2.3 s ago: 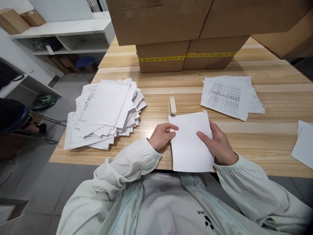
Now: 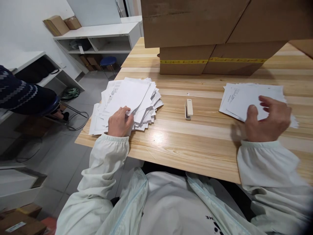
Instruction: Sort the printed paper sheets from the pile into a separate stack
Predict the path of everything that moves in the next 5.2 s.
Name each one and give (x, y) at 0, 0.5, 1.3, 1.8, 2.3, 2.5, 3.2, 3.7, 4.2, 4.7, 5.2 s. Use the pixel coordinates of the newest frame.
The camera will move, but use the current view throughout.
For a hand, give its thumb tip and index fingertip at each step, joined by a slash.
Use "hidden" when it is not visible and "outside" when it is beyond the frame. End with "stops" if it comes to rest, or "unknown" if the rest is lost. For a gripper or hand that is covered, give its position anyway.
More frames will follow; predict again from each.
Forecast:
white paper set with dark corner mark: (129, 97) (129, 97) (159, 113) (182, 134) (182, 137) (182, 137) (181, 134) (186, 136) (186, 138) (201, 122) (202, 124)
left hand: (130, 115)/(131, 110) (131, 114)/(127, 108) (168, 144)/(173, 141) (169, 126)/(159, 110) (171, 129)/(159, 112) (172, 129)/(159, 112) (166, 122)/(168, 121) (167, 121)/(172, 123) (172, 125)/(177, 126) (189, 124)/(190, 120) (194, 117)/(193, 118)
right hand: (248, 108)/(258, 98) (217, 114)/(213, 110) (194, 124)/(185, 121) (188, 133)/(183, 132) (200, 122)/(204, 110) (197, 123)/(198, 119) (235, 107)/(226, 118) (201, 121)/(209, 133) (199, 122)/(203, 126) (203, 127)/(205, 124) (219, 121)/(210, 128)

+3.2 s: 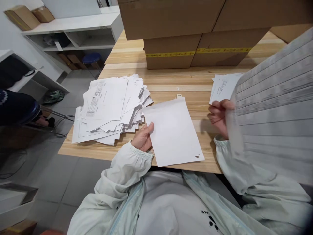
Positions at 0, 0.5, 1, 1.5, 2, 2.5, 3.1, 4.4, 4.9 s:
white paper set with dark corner mark: (174, 132) (177, 135) (178, 139) (196, 133) (199, 138) (201, 147) (203, 137) (197, 141) (196, 140)
left hand: (156, 122)/(159, 119) (157, 120)/(163, 122) (162, 125)/(169, 125) (177, 125)/(179, 119) (182, 117)/(183, 116) (177, 132)/(176, 127) (179, 125)/(181, 120) (178, 127)/(178, 122) (171, 135)/(169, 137)
right hand: (224, 100)/(216, 112) (192, 117)/(201, 129) (190, 118)/(195, 122) (194, 125)/(196, 120) (209, 118)/(201, 125) (204, 124)/(203, 131) (213, 106)/(214, 102) (170, 100)/(167, 99) (211, 148)/(201, 146)

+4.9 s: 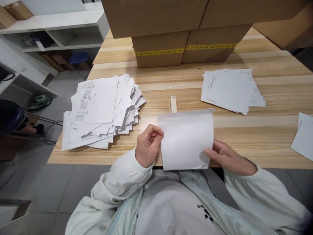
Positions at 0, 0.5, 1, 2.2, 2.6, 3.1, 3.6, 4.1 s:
white paper set with dark corner mark: (186, 140) (228, 91) stops
paper set with printed table: (96, 101) (96, 101) (97, 100) (164, 131) (163, 132) (163, 132) (165, 131) (179, 120)
left hand: (165, 135)/(162, 136) (112, 120)/(104, 108) (109, 121)/(103, 111) (176, 131)/(164, 126) (173, 128)/(162, 125) (172, 128)/(162, 123) (167, 127)/(160, 123) (137, 115)/(134, 114)
right hand: (203, 144)/(195, 142) (237, 93)/(249, 85) (220, 98)/(224, 89) (167, 146)/(160, 122) (168, 148)/(160, 120) (167, 150)/(159, 122) (167, 141)/(174, 108) (192, 110)/(189, 108)

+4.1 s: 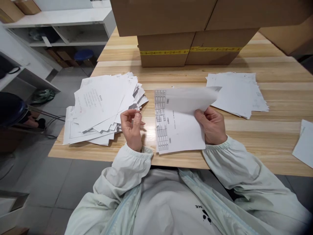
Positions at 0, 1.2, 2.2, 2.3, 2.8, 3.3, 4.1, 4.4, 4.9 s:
paper set with printed table: (181, 120) (178, 128) (180, 116) (181, 117) (197, 147) (198, 149) (193, 148) (190, 150) (184, 145)
left hand: (139, 113)/(136, 111) (146, 116)/(157, 112) (169, 122)/(166, 119) (168, 117)/(166, 113) (179, 139)/(173, 133) (177, 141)/(175, 134) (173, 135)/(172, 127) (173, 134)/(172, 126) (159, 145)/(161, 145)

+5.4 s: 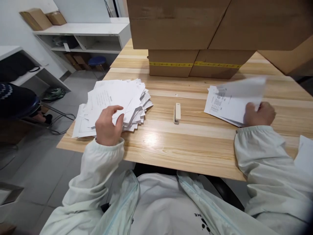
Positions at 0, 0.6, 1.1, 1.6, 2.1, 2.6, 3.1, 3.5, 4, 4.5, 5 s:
paper set with printed table: (206, 124) (229, 104) stops
text sheet with red stamp: (109, 101) (108, 101) (146, 112) (166, 143) (166, 142) (166, 142) (166, 141) (166, 142) (167, 140) (190, 163) (198, 164)
title sheet with handwriting: hidden hidden (114, 98) (114, 98) (114, 98) (114, 98) (114, 98) (114, 98) (111, 101) (168, 135) (174, 138)
left hand: (124, 116)/(123, 111) (121, 112)/(117, 108) (153, 140)/(157, 138) (124, 107)/(117, 98) (122, 109)/(115, 96) (121, 112)/(113, 92) (121, 109)/(110, 87) (123, 109)/(112, 84) (108, 108)/(106, 92) (182, 161)/(185, 149) (160, 131)/(159, 124)

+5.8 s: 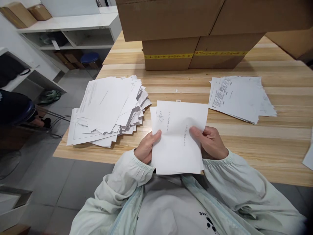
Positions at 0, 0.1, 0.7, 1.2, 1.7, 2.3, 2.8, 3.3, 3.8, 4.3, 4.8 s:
text sheet with red stamp: (154, 121) (152, 119) (173, 136) (153, 137) hidden hidden hidden hidden hidden hidden hidden
title sheet with handwriting: (179, 137) (180, 137) (181, 136) (181, 135) (192, 131) (196, 132) (201, 157) (197, 146) (197, 147) (194, 150) (202, 133)
left hand: (163, 129)/(170, 127) (158, 124)/(168, 124) (150, 122)/(163, 119) (150, 122)/(163, 118) (169, 134)/(180, 129) (180, 132)/(188, 132) (191, 151)/(189, 138) (180, 137)/(183, 133) (178, 136)/(182, 132) (179, 137)/(180, 135) (173, 141)/(178, 138)

